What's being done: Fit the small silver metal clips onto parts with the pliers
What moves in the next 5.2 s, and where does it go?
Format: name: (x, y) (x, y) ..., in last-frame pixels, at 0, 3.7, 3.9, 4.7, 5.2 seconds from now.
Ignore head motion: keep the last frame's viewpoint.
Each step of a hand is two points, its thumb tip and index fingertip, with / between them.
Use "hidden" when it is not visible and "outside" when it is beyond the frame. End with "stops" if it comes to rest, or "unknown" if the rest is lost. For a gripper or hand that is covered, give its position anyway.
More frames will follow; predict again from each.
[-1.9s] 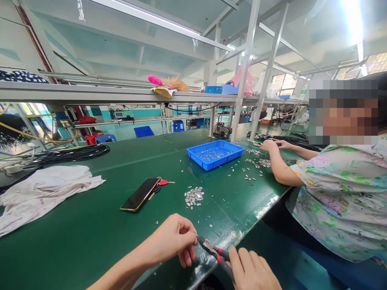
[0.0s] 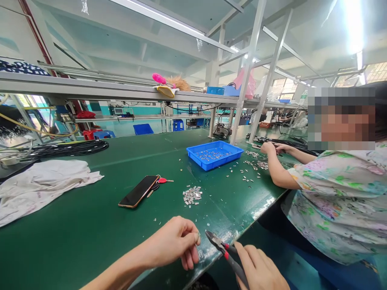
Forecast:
red and black handled pliers: (226, 251) hidden (233, 234) (207, 209) (206, 208)
small silver metal clip part: (199, 235) (201, 239) (200, 237) (193, 224) (187, 220)
left hand: (201, 238)/(199, 248) (198, 246)/(201, 251) (202, 245)/(203, 253) (197, 227)/(197, 235) (187, 227)/(190, 231)

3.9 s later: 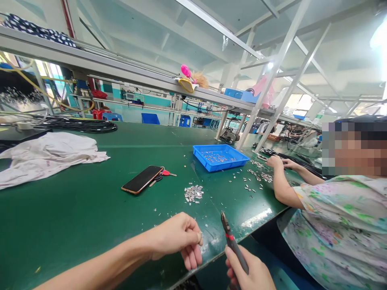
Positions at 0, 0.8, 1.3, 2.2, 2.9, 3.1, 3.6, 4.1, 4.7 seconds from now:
red and black handled pliers: (230, 238) (208, 209) stops
small silver metal clip part: (201, 235) (194, 221) (187, 216) (188, 215) (189, 216) (189, 215) (188, 213) (186, 209) (186, 205)
left hand: (203, 243)/(203, 251) (198, 225)/(197, 232) (187, 222)/(189, 226) (188, 218)/(190, 225) (190, 218)/(192, 225) (191, 217)/(193, 225) (189, 215)/(192, 224) (190, 207)/(190, 217) (191, 201)/(190, 212)
right hand: (225, 247)/(222, 262) (204, 215)/(206, 209) (190, 217)/(187, 222) (190, 215)/(186, 222) (192, 215)/(188, 223) (192, 214)/(188, 221) (193, 219)/(189, 215) (191, 222)/(186, 211) (191, 221)/(186, 208)

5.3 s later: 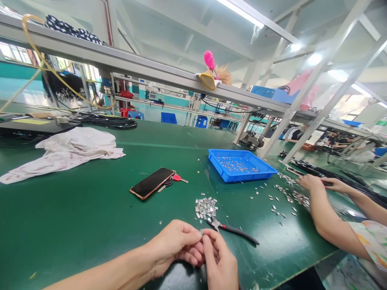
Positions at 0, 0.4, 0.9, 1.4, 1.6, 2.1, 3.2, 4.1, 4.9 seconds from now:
small silver metal clip part: (201, 233) (204, 234) (201, 237) (200, 242) (201, 241) (200, 244) stops
left hand: (208, 235)/(206, 251) (211, 237)/(207, 255) (200, 238)/(200, 240) (200, 246)/(201, 252) (198, 244)/(200, 247) (195, 247)/(198, 249) (192, 251)/(198, 250) (196, 250)/(201, 247) (196, 251)/(200, 249)
right hand: (206, 238)/(202, 233) (205, 239)/(201, 238) (202, 235)/(200, 244) (204, 236)/(203, 240) (204, 239)/(203, 238) (201, 244)/(196, 244) (202, 246)/(197, 247) (204, 247)/(200, 246) (202, 251)/(198, 247)

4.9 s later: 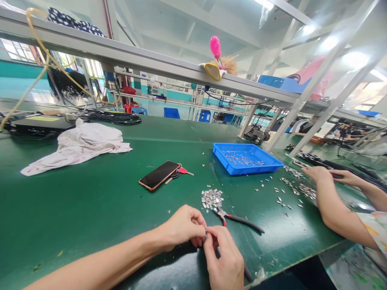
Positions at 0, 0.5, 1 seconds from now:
left hand: (203, 236)/(207, 234) (205, 236)/(209, 233) (213, 235)/(214, 232)
right hand: (209, 236)/(205, 233) (212, 233)/(208, 232) (214, 230)/(213, 231)

